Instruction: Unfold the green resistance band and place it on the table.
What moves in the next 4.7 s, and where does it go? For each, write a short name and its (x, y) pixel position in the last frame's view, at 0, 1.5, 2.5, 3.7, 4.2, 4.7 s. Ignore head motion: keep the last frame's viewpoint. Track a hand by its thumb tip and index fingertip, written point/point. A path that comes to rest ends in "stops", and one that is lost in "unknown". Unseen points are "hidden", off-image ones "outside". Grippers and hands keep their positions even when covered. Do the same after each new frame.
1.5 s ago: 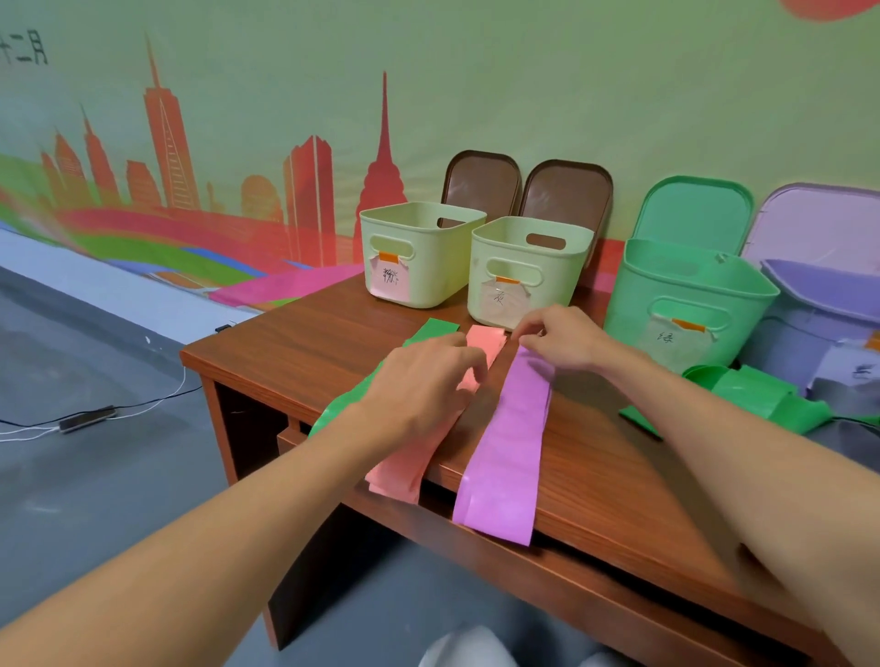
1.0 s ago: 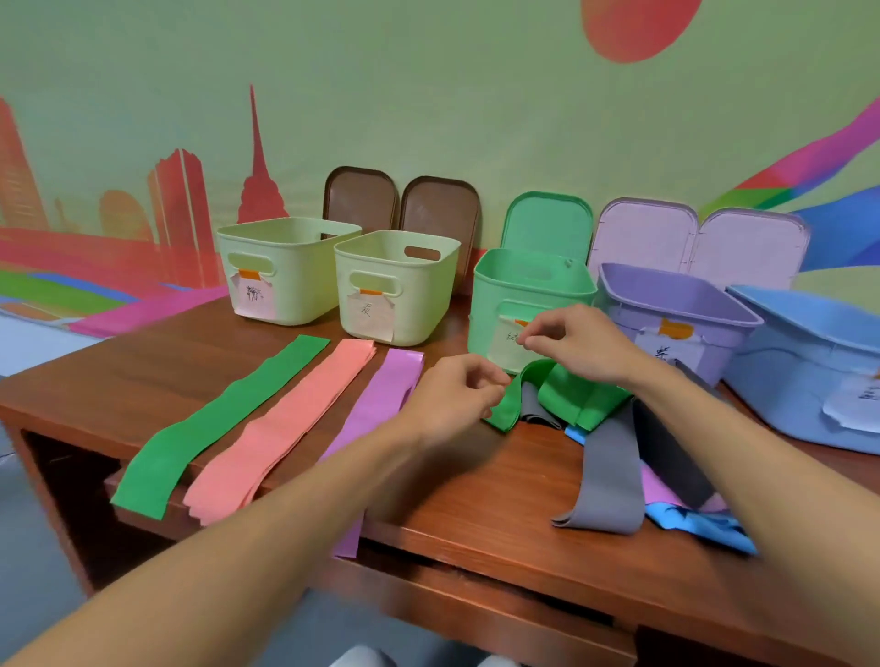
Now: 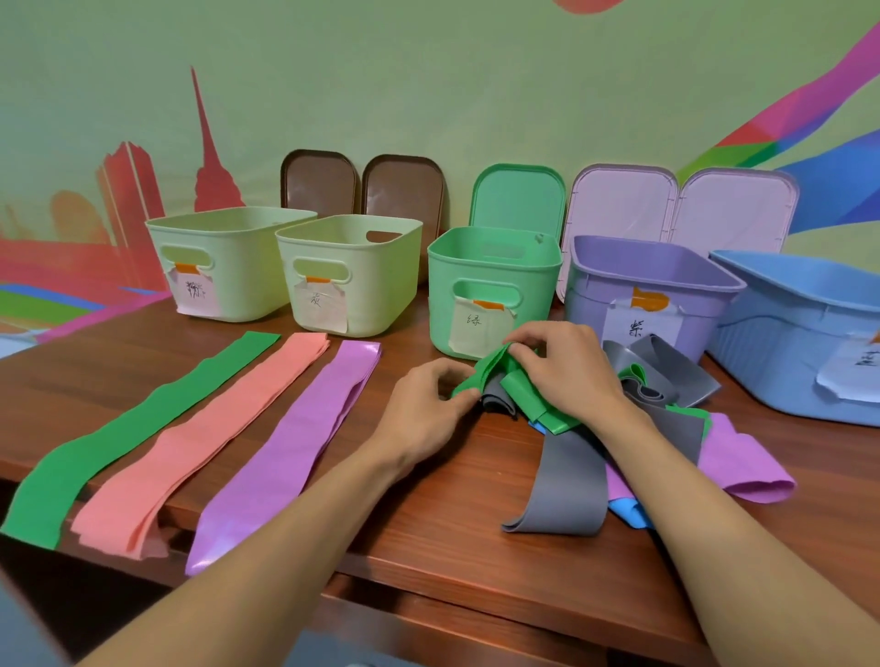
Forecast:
green resistance band: (492, 369) (549, 252) (534, 265) (133, 382) (159, 406) (171, 419)
left hand: (478, 389)/(479, 376) (541, 257)/(520, 256) (501, 249)/(492, 274) (94, 389)/(94, 416) (117, 400)/(122, 423) (131, 412)/(118, 414)
right hand: (512, 342)/(501, 339) (558, 143)/(564, 139) (652, 212)/(661, 215) (276, 299)/(279, 282) (265, 325)/(267, 323) (268, 330)/(272, 318)

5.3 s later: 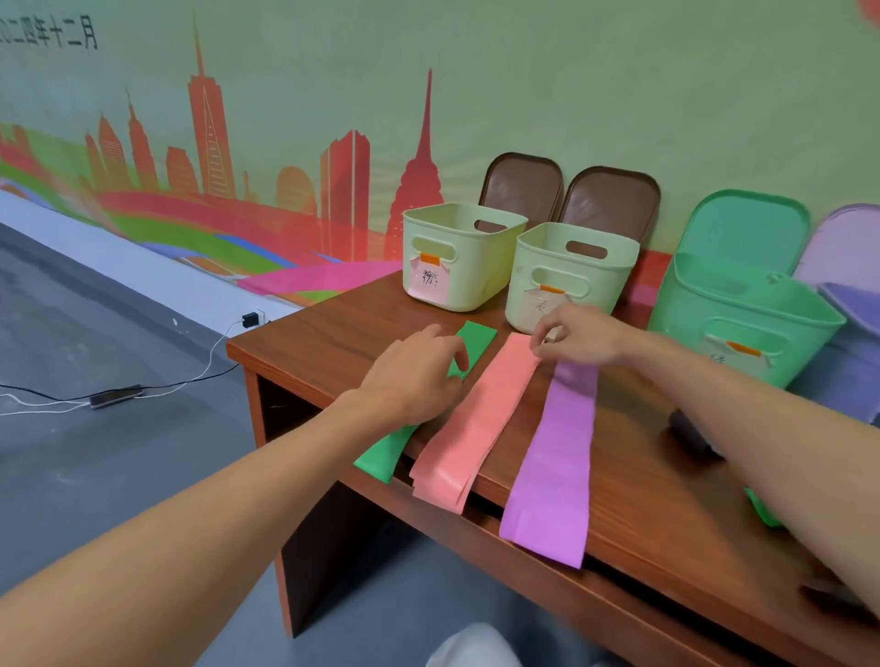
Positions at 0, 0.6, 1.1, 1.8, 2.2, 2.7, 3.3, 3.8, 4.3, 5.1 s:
green resistance band: (763, 509) (763, 509) (769, 424) (759, 431) (766, 437) (771, 425) (836, 402) (827, 356) (669, 354) (424, 377)
left hand: (461, 373)/(466, 362) (787, 491)/(760, 468) (770, 405)/(773, 411) (765, 380)/(772, 408) (758, 384)/(775, 418) (789, 376)/(792, 409) (788, 443)/(808, 434) (863, 323)/(869, 330) (682, 347)/(672, 354) (403, 368)/(409, 373)
right hand: (537, 350)/(533, 354) (777, 404)/(771, 404) (811, 383)/(802, 391) (788, 434)/(773, 379) (808, 421)/(784, 393) (815, 387)/(820, 392) outside outside (802, 308)/(821, 291) (496, 319)/(508, 322)

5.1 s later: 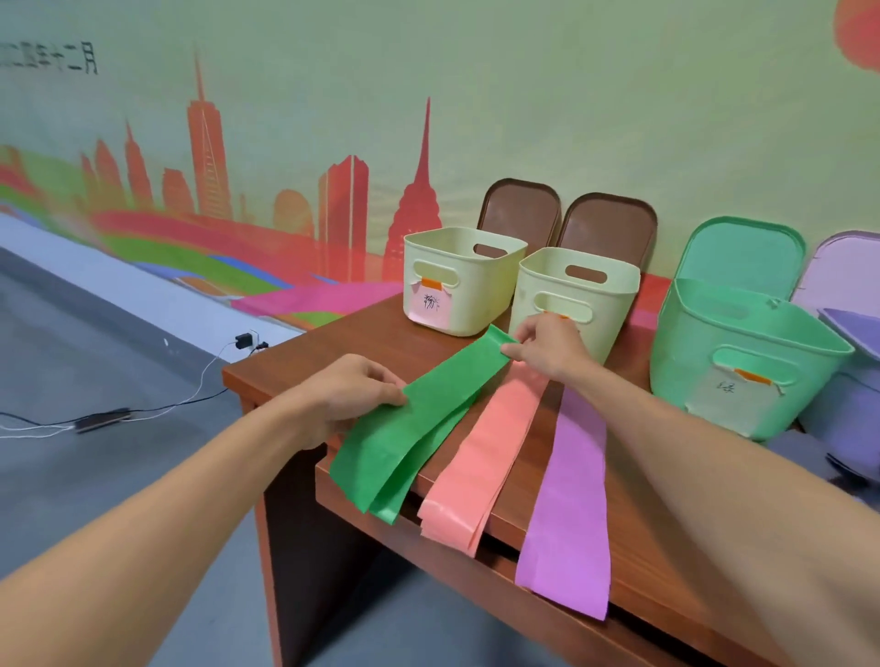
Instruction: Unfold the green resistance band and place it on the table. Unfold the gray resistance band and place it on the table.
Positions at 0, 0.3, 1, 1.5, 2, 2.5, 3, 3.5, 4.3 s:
green resistance band: (426, 406) (419, 420) (429, 426) (428, 430) (424, 423) stops
gray resistance band: (743, 461) (743, 461) (743, 461) (743, 461) (743, 461) (743, 461) (675, 426) (710, 407) (769, 410)
left hand: (407, 398)/(413, 404) (413, 395)/(414, 404) (423, 412)/(416, 415) (425, 421)/(422, 399) (616, 422)/(631, 418) (721, 457)/(688, 432) (692, 428)/(696, 411) (679, 405)/(668, 383) (742, 436)/(760, 445)
right hand: (499, 346)/(511, 348) (485, 351)/(490, 355) (484, 355)/(491, 356) (510, 347)/(504, 346) (686, 399)/(684, 399) (797, 444)/(797, 448) (730, 453)/(721, 434) (754, 413)/(768, 427) (873, 389)/outside

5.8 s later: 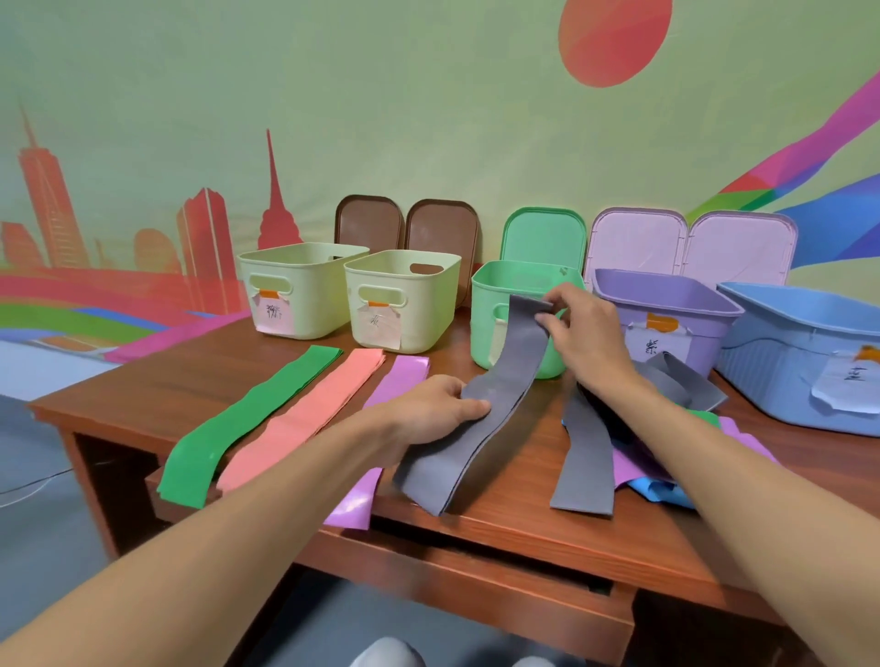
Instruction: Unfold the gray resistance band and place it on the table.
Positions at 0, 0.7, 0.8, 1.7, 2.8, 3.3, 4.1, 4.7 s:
gray resistance band: (484, 406) (456, 439) (454, 443) (469, 440) stops
gray resistance band: (587, 454) (587, 454) (587, 454) (587, 454) (544, 421) (546, 408) (592, 400) (532, 380)
left hand: (494, 403)/(491, 416) (469, 455)/(456, 441) (464, 459)/(445, 437) (561, 409)/(556, 401) (519, 358)/(527, 372) (527, 355)/(532, 359) (581, 403)/(563, 415) (522, 374)/(518, 390)
right hand: (539, 313)/(544, 306) (484, 361)/(492, 354) (481, 365)/(490, 360) (579, 334)/(576, 341) (561, 442)/(552, 387) (592, 369)/(591, 374) (685, 333)/(696, 331) (617, 314)/(626, 307)

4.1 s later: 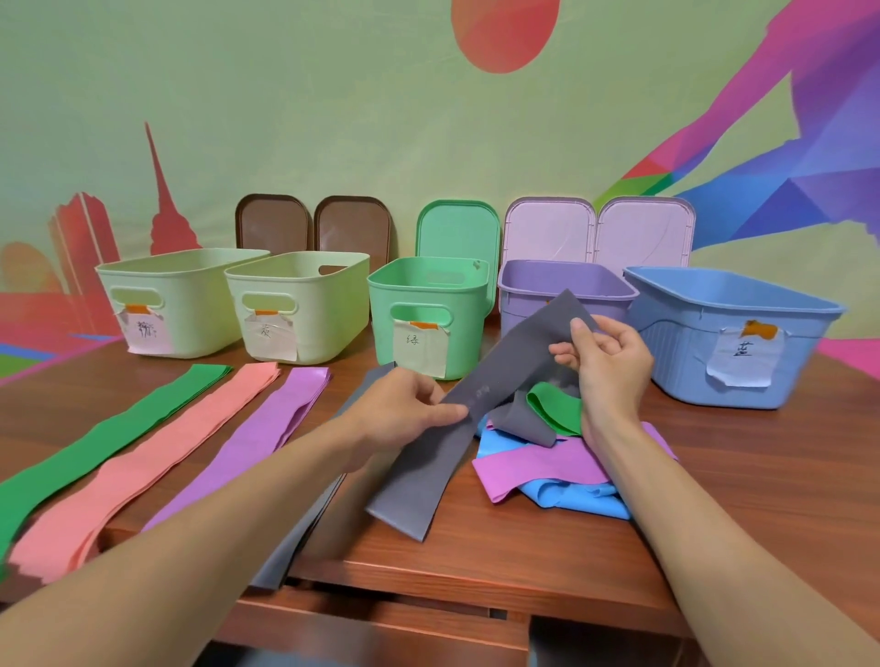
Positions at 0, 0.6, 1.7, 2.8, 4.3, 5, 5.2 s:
gray resistance band: (474, 402) (404, 386) (327, 459) (313, 500) stops
gray resistance band: (520, 419) (520, 419) (520, 419) (520, 419) (498, 381) (503, 391) (479, 399)
left hand: (471, 405)/(452, 420) (395, 380)/(389, 399) (304, 461)/(307, 465) (382, 428)/(391, 433) (442, 364)/(449, 377) (459, 406)/(445, 432) (441, 396)/(431, 409)
right hand: (577, 320)/(589, 318) (508, 305)/(515, 296) (385, 373)/(391, 372) (424, 353)/(430, 357) (551, 350)/(566, 316) (586, 322)/(593, 293) (571, 323)/(623, 282)

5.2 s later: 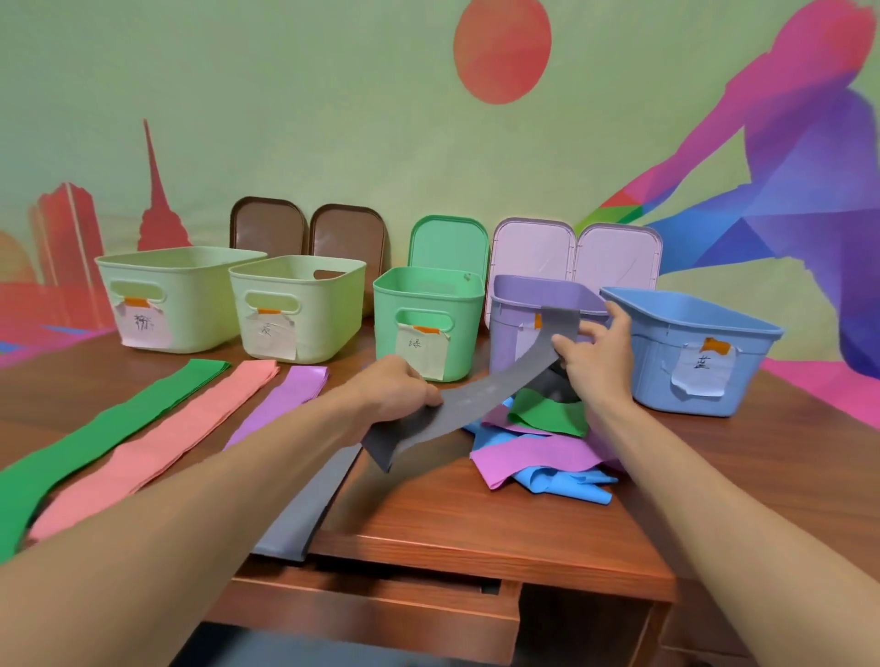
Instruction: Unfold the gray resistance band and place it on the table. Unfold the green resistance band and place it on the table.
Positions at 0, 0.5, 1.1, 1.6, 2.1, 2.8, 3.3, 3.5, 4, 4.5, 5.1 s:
gray resistance band: (478, 396) (345, 412) (334, 440) (331, 451) (328, 458) (334, 448) stops
green resistance band: (547, 413) (547, 413) (547, 413) (547, 413) (547, 413) (547, 413) (547, 413) (547, 413) (550, 413) (527, 392) (530, 387)
left hand: (443, 394)/(432, 405) (312, 414)/(301, 425) (308, 446)/(316, 443) (306, 460)/(311, 460) (301, 476)/(296, 462) (346, 426)/(358, 426) (464, 408)/(477, 412) (502, 383)/(510, 389) (524, 409)/(527, 399) (499, 378)/(498, 362) (503, 352)/(507, 368)
right hand: (558, 333)/(603, 300) (459, 339)/(466, 332) (386, 366)/(391, 365) (386, 373)/(393, 373) (386, 375)/(392, 374) (429, 384)/(426, 389) (551, 357)/(544, 367) (577, 359)/(571, 367) (561, 402)/(557, 387) (551, 399)/(545, 380) (545, 329)/(535, 322)

